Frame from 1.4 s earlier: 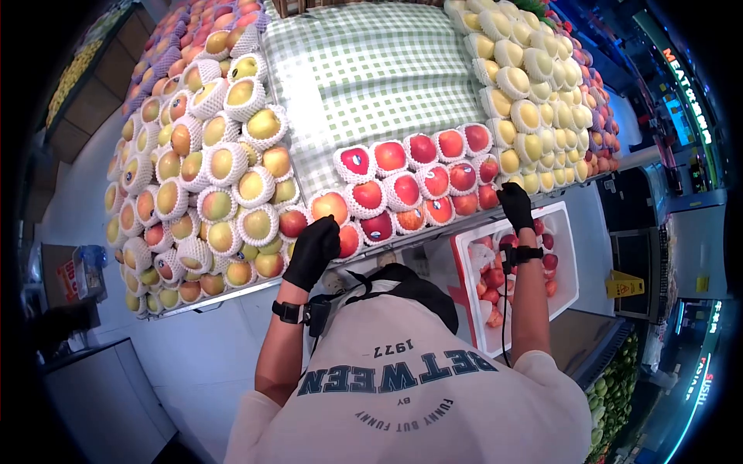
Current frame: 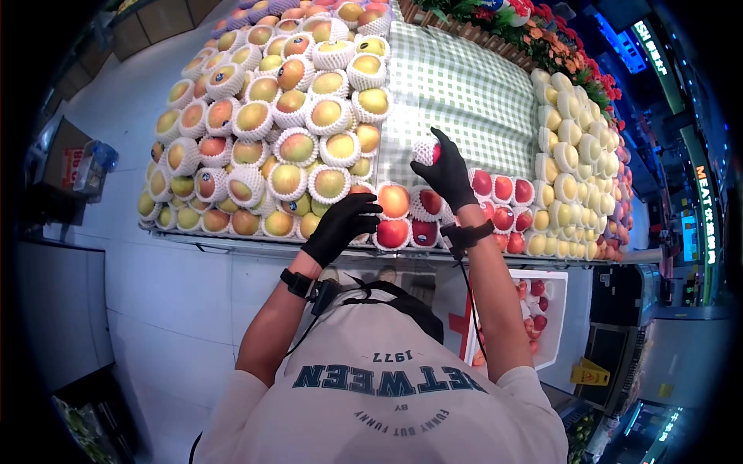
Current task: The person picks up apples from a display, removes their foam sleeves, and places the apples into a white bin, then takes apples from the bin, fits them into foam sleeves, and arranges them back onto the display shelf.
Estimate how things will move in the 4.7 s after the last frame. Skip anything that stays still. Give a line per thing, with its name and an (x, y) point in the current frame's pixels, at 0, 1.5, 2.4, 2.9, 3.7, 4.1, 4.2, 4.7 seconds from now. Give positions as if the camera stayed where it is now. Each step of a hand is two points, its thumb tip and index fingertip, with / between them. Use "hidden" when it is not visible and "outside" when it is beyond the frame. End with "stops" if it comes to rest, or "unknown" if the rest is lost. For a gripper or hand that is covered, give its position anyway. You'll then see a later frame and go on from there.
red apple: (433, 152) (422, 203) (439, 194) (474, 222) (530, 317) (519, 353) (515, 346) (518, 309)
white foam net sleeve: (426, 151) (425, 198) (429, 181) (424, 193) (487, 257) (492, 275) (493, 278) (486, 272)
left hand: (363, 205)/(375, 199) (406, 177)/(398, 184) (419, 192)/(426, 183) (408, 189)/(428, 195) (475, 252)/(478, 265) (481, 280)/(479, 286) (481, 281)/(480, 288) (469, 292)/(472, 285)
right hand: (415, 165)/(435, 131) (410, 221)/(435, 180) (418, 206)/(456, 180) (467, 239)/(486, 213) (534, 322)/(533, 311) (509, 353)/(525, 348) (508, 345)/(522, 340) (510, 310)/(524, 308)

